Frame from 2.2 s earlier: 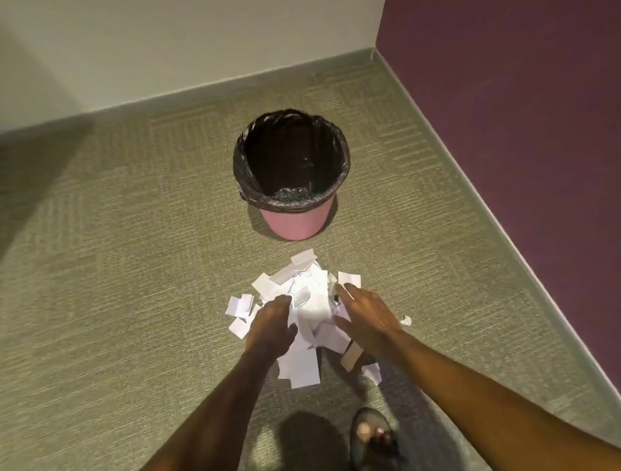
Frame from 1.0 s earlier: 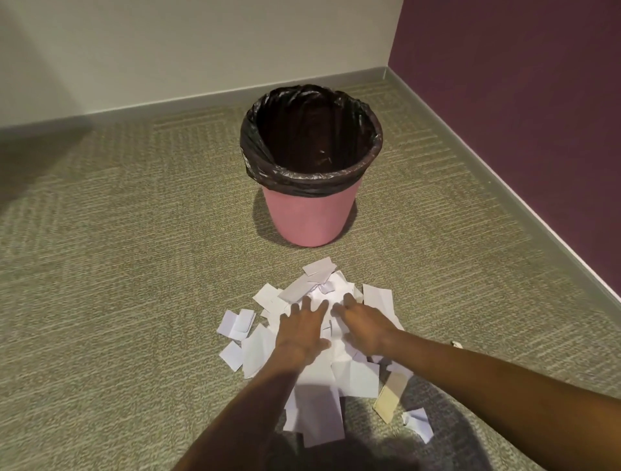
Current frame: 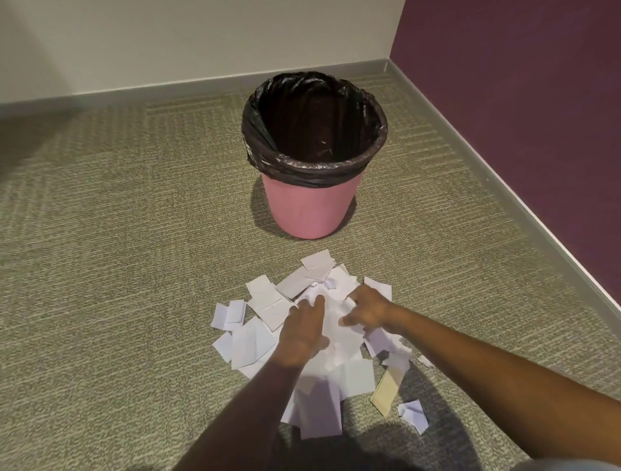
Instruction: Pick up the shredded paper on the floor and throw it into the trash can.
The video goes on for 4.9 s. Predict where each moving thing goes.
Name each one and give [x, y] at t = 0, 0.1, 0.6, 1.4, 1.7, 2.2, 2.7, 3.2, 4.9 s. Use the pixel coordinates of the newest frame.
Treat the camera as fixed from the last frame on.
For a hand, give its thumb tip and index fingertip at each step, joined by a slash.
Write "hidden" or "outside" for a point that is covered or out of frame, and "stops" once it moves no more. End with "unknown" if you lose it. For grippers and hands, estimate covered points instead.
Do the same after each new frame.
bunch of white paper scraps: [340, 325] [346, 320] [370, 294] [358, 233] [358, 197] [360, 137] [334, 130] hidden hidden
bunch of white paper scraps: hidden hidden [319, 304] [299, 128] [295, 98] hidden hidden hidden hidden
left hand: [323, 340]/[317, 302] [321, 340]/[316, 301] [318, 320]/[315, 305] [277, 64]/[277, 70] [286, 62]/[276, 56] [316, 131]/[287, 92] [261, 196]/[263, 203] [281, 259]/[272, 246] unknown
right hand: [340, 325]/[348, 310] [349, 316]/[356, 303] [375, 289]/[373, 273] [378, 223]/[372, 218] [378, 186]/[372, 175] [377, 135]/[379, 125] [340, 126]/[350, 114] [325, 101]/[342, 100] [362, 283]/[372, 276]

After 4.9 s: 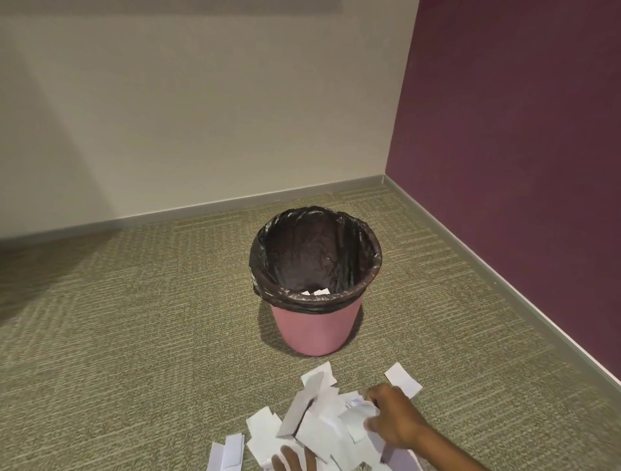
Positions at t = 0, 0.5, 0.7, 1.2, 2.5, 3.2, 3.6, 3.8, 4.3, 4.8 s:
bunch of white paper scraps: [344, 427] [351, 434] [352, 430] [357, 437] [366, 253] hidden hidden hidden hidden hidden
bunch of white paper scraps: hidden hidden hidden [296, 430] [307, 431] [285, 321] [302, 238] [320, 253] hidden hidden
crumpled yellow paper: [361, 451] [361, 451] [361, 451] [361, 451] [361, 451] [361, 451] [361, 451] [361, 451] [361, 451] [359, 465]
right hand: [372, 420]/[380, 414] [372, 429]/[377, 421] [373, 415]/[376, 408] [383, 435]/[378, 429] [389, 266]/[385, 254] [373, 306]/[368, 307] [366, 390]/[360, 393] [371, 402]/[365, 405] [377, 448]/[368, 430] [374, 459]/[344, 417]

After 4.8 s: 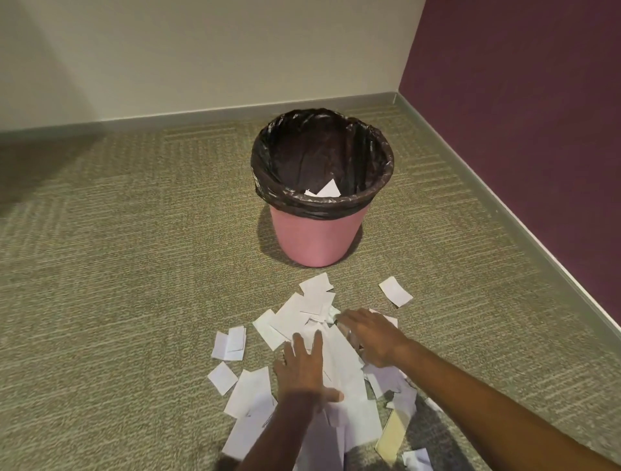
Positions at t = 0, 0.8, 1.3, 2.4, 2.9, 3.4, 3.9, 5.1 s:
bunch of white paper scraps: [332, 364] [329, 369] [331, 349] [292, 118] hidden hidden hidden hidden
crumpled yellow paper: [354, 344] [351, 361] [367, 328] [382, 152] hidden hidden hidden hidden
bunch of white paper scraps: hidden hidden hidden [328, 361] [328, 361] [328, 361] [328, 361] [336, 340]
bunch of white paper scraps: hidden hidden hidden [368, 358] [368, 358] [368, 358] [368, 358] [394, 328]
left hand: [341, 395]/[313, 330] [323, 380]/[320, 349] [316, 342]/[309, 334] [292, 134]/[281, 130] [304, 135]/[293, 132] [332, 352]/[321, 336] [330, 401]/[323, 340] [311, 335]/[313, 337]
right hand: [365, 349]/[340, 316] [365, 358]/[346, 341] [377, 336]/[365, 312] [364, 175]/[368, 162] [367, 171]/[367, 148] [376, 360]/[367, 331] [363, 361]/[343, 324] [404, 326]/[410, 311]

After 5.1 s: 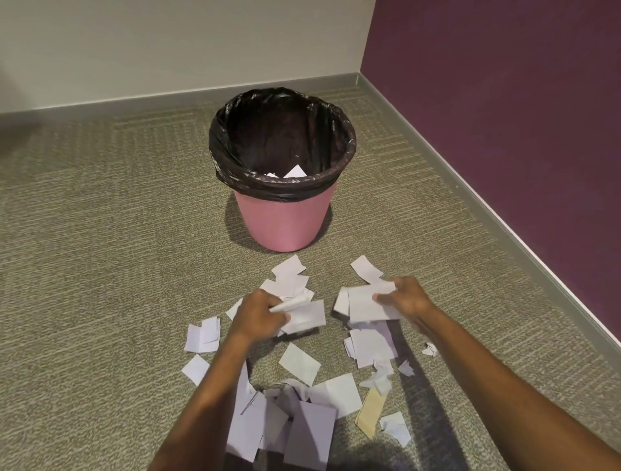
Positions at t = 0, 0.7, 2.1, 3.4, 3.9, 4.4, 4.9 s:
bunch of white paper scraps: [301, 314] [314, 366] [290, 288] [264, 303] [255, 274] [292, 42] hidden
bunch of white paper scraps: [365, 303] [362, 339] [353, 338] [349, 323] [349, 317] [348, 297] [339, 280]
left hand: [285, 318]/[287, 320] [304, 370]/[299, 353] [312, 294]/[273, 263] [267, 279]/[268, 280] [252, 239]/[248, 237] [274, 17]/[276, 26] [286, 119]/[268, 104]
right hand: [375, 301]/[381, 287] [368, 333]/[370, 304] [360, 330]/[361, 312] [356, 319]/[358, 305] [360, 309]/[356, 289] [355, 299]/[354, 284] [347, 280]/[342, 269]

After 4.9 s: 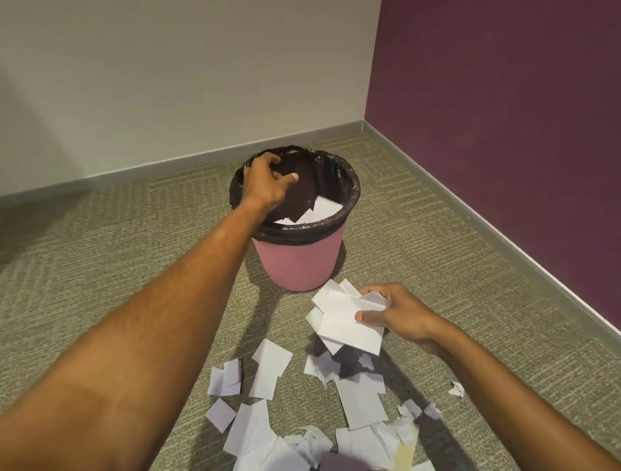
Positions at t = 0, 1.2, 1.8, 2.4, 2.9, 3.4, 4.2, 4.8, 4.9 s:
small bunch of white paper scraps: [270, 367] [270, 367] [281, 358] [285, 357] [286, 369] [321, 373] [274, 275] [301, 187] [298, 205]
white paper piece: [361, 401] [361, 401] [361, 401] [346, 398] [355, 364] [351, 377] [363, 353] [334, 275] [331, 257]
left hand: [294, 174]/[279, 162] [279, 373]/[263, 348] [273, 382]/[275, 360] [288, 371]/[286, 337] [292, 368]/[289, 362] [317, 387]/[321, 380] [287, 284]/[291, 280] [307, 195]/[296, 191] [312, 204]/[296, 199]
right hand: [358, 317]/[353, 306] [322, 186]/[322, 184] [358, 431]/[361, 367] [359, 400]/[350, 371] [363, 366]/[356, 335] [365, 385]/[352, 356] [365, 354]/[364, 345] [333, 276]/[335, 266] [330, 263]/[332, 251]

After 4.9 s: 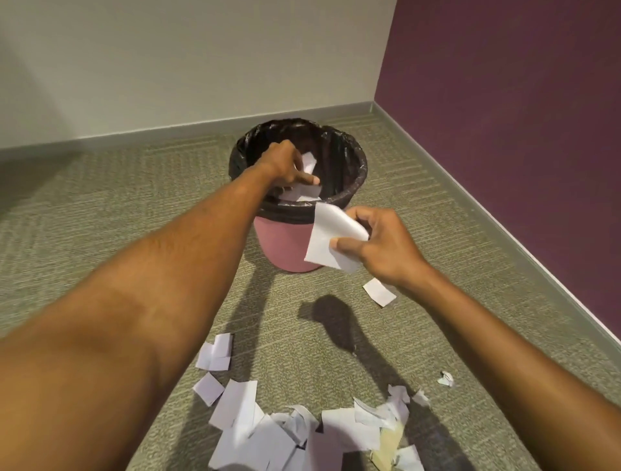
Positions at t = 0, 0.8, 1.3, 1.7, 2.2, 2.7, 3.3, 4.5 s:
bunch of white paper scraps: [250, 430] [250, 430] [250, 430] [250, 430] [225, 432] [233, 442] [250, 383] hidden
white paper sheet with crumpled scrap: [323, 452] [323, 452] [323, 452] [323, 452] [319, 470] [310, 455] [318, 401] [324, 239]
left hand: [317, 181]/[299, 176] [239, 339]/[237, 339] [279, 415]/[274, 386] outside/[285, 412] outside/[272, 442] [268, 429]/[266, 421] [272, 355]/[264, 350] [280, 166]/[278, 158]
right hand: [333, 243]/[335, 231] [314, 182]/[319, 162] [303, 337]/[300, 333] [313, 463]/[306, 401] [326, 440]/[299, 407] [328, 427]/[322, 425] [325, 391]/[335, 395] [346, 235]/[341, 230]

